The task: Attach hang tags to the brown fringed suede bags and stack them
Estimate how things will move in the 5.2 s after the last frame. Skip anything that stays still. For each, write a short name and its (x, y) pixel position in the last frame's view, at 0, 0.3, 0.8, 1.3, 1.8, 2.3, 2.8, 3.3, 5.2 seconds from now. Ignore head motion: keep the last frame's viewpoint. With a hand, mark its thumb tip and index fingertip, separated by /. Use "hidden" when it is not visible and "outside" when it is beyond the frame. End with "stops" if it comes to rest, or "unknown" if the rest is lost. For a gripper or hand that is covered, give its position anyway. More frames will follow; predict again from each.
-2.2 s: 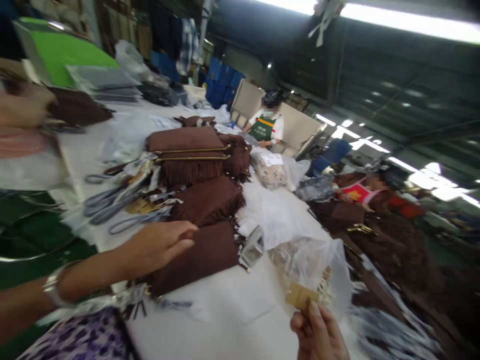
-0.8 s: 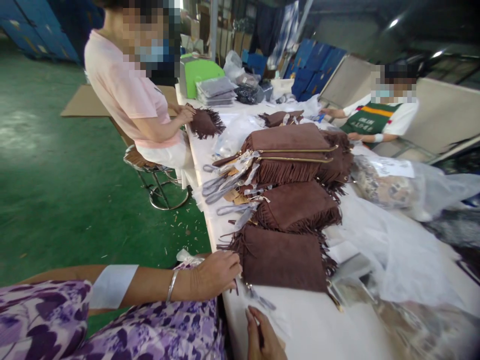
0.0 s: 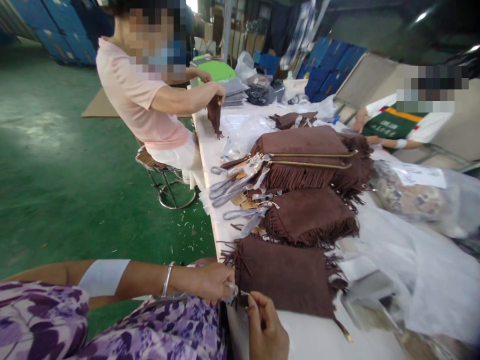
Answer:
tan cardboard hang tag: hidden hidden hidden hidden hidden (264, 334) (266, 334) (264, 344) (231, 312)
left hand: (229, 295)/(230, 295) (222, 306)/(229, 308) (224, 305)/(232, 306) (237, 297)/(235, 297) (237, 298)/(234, 300) (236, 297)/(235, 302) (236, 300)/(234, 305) (221, 284)/(223, 288) (235, 291)/(247, 296)
right hand: (255, 299)/(252, 297) (252, 299)/(247, 299) (249, 300)/(245, 299) (242, 300)/(237, 301) (240, 301)/(239, 306) (238, 317)/(235, 301) (237, 321)/(239, 299) (242, 322)/(242, 307) (236, 323)/(235, 320)

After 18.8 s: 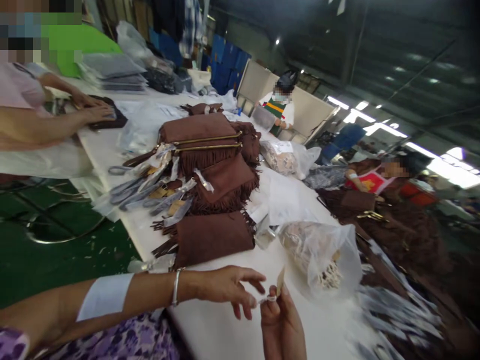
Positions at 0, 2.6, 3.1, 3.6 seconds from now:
left hand: (254, 308)/(265, 283) (167, 275)/(169, 278) (160, 266)/(162, 263) (145, 277)/(150, 274)

